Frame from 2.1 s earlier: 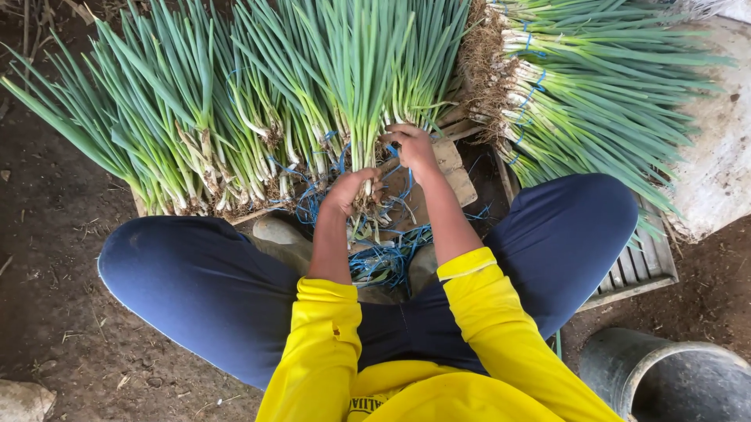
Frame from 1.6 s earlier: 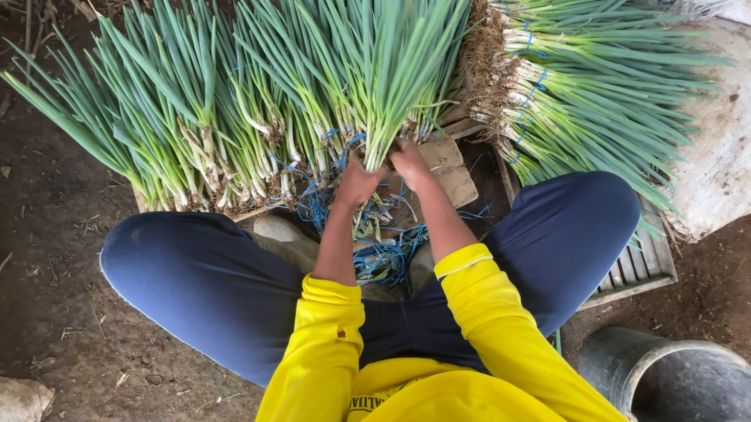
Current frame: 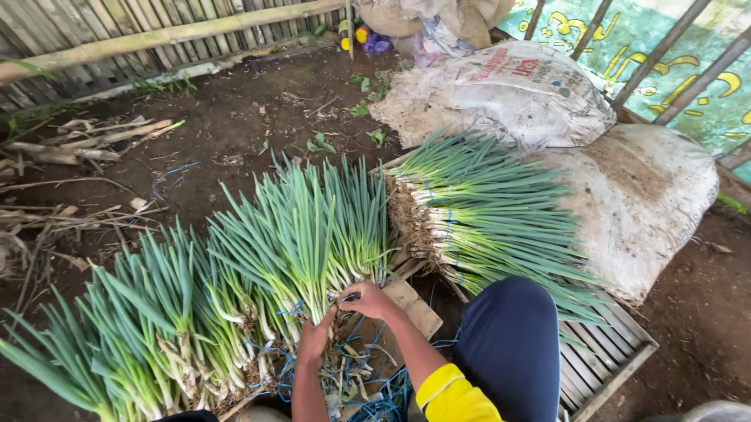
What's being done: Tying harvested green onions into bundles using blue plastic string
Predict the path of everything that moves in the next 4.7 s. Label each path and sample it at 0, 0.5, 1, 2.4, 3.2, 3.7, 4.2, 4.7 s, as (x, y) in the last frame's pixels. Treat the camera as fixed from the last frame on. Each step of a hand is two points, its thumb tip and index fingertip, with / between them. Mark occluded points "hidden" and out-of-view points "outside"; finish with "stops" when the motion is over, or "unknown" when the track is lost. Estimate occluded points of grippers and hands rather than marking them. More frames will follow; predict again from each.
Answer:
bundle of green onions: (311, 258) (315, 271) (317, 277) (325, 280) (332, 276) (326, 273) (324, 273) (322, 268)
left hand: (333, 307)/(313, 316) (332, 308)/(325, 325) (328, 306)/(333, 324) (323, 323)/(332, 332) (329, 320)/(337, 338) (331, 326)/(328, 323) (323, 320)/(322, 317) (325, 318)/(326, 317)
right hand: (340, 309)/(340, 301) (337, 313)/(336, 306) (339, 313)/(337, 309) (331, 312)/(335, 304) (341, 320)/(342, 313) (336, 320)/(337, 316) stops

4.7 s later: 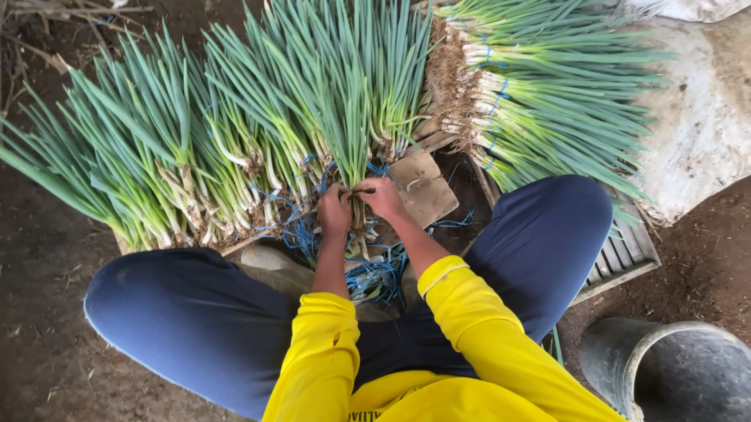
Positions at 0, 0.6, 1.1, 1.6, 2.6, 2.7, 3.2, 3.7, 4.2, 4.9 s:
left hand: (345, 192)/(346, 191) (349, 191)/(352, 192) (349, 196)/(352, 189) (351, 197)/(352, 192) (349, 201)/(351, 200) (350, 201)/(350, 199) (353, 203)/(352, 210) (357, 200)/(359, 206) (360, 201)/(361, 199) (356, 201)/(358, 199)
right hand: (355, 194)/(352, 189) (363, 195)/(356, 188) (360, 193)/(357, 190) (358, 194)/(358, 190) (362, 201)/(361, 197) (358, 204)/(360, 196) (361, 207)/(363, 201) (367, 201)/(375, 202) (371, 201)/(370, 198) (369, 205)/(367, 200)

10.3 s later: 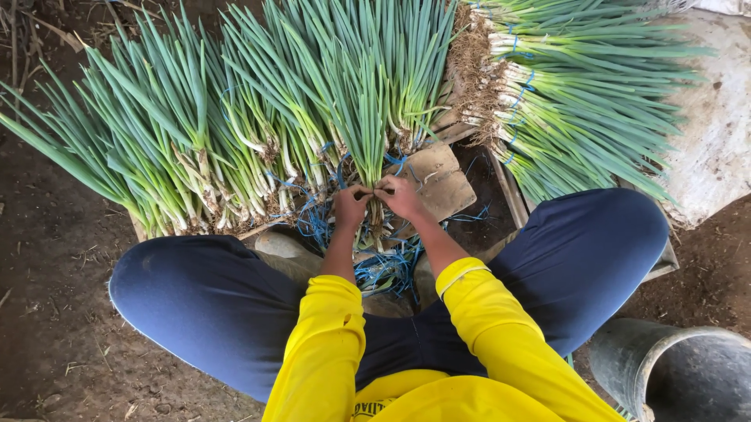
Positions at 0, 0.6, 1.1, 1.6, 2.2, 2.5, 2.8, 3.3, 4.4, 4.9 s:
left hand: (368, 194)/(370, 190) (363, 192)/(367, 190) (359, 195)/(365, 192) (363, 194)/(365, 191) (361, 196)/(367, 191) (358, 200)/(369, 190) (361, 200)/(371, 189) (359, 197)/(360, 189) (349, 197)/(352, 198) (362, 187)/(344, 189)

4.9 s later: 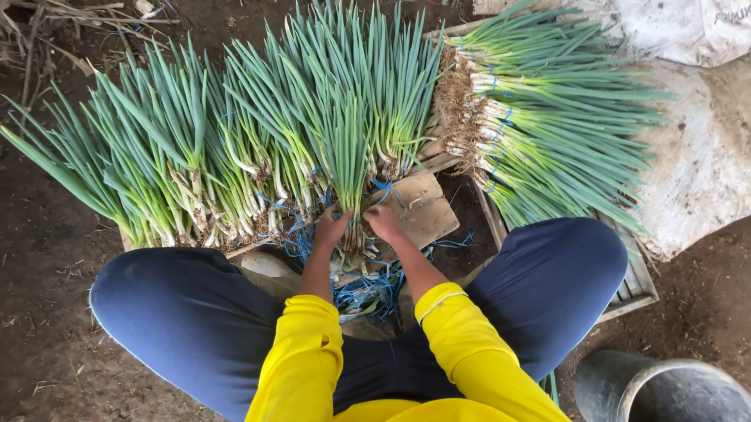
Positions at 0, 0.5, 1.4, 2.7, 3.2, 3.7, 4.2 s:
bundle of green onions: (349, 166) (329, 168) (455, 136) (596, 93) (565, 100) stops
blue plastic string: (383, 189) (383, 189) (383, 189) (383, 189) (383, 189) (371, 178) (358, 165)
left hand: (351, 207)/(333, 208) (350, 211)/(326, 211) (377, 179)/(392, 177) (354, 136)/(358, 130) (312, 131)/(319, 117) (296, 135)/(304, 120) (343, 160)/(347, 152)
right hand: (362, 214)/(366, 212) (370, 189)/(363, 196) (413, 157)/(435, 157) (528, 102)/(530, 108) (380, 206)/(377, 206) (369, 205)/(374, 204) (369, 155)/(366, 160)

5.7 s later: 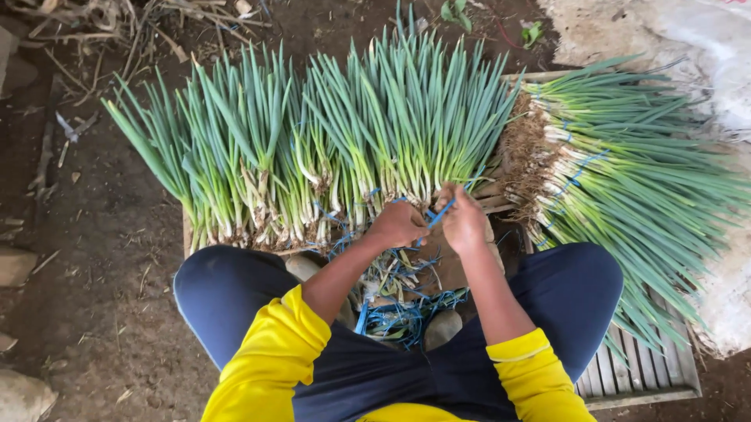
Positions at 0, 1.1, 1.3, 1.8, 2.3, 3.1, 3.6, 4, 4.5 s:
blue plastic string: (437, 218) (447, 225) (447, 222) (428, 238) (432, 215) (433, 211) (423, 238) (428, 210) (405, 198)
thick green onion stalks: (262, 147) (263, 151) (266, 150) (302, 122) (370, 135) (365, 156) (366, 156) (347, 152) (382, 163)
dry onion leaf: hidden hidden hidden hidden (390, 179) (385, 192) (402, 204) (444, 203) hidden
left hand: (425, 231)/(424, 231) (276, 195)/(261, 185) (268, 199)/(267, 193) (321, 172)/(314, 163) (365, 198)/(376, 187) (367, 177)/(355, 179) (370, 187)/(355, 177) (351, 184)/(352, 169) (385, 205)/(375, 203)
right hand: (462, 182)/(448, 182) (473, 171)/(460, 174) (470, 170)/(458, 174) (410, 185)/(403, 195) (379, 202)/(378, 196) (372, 237)/(384, 215) (416, 180)/(409, 194) (428, 221)/(439, 205) (390, 207)/(394, 197)

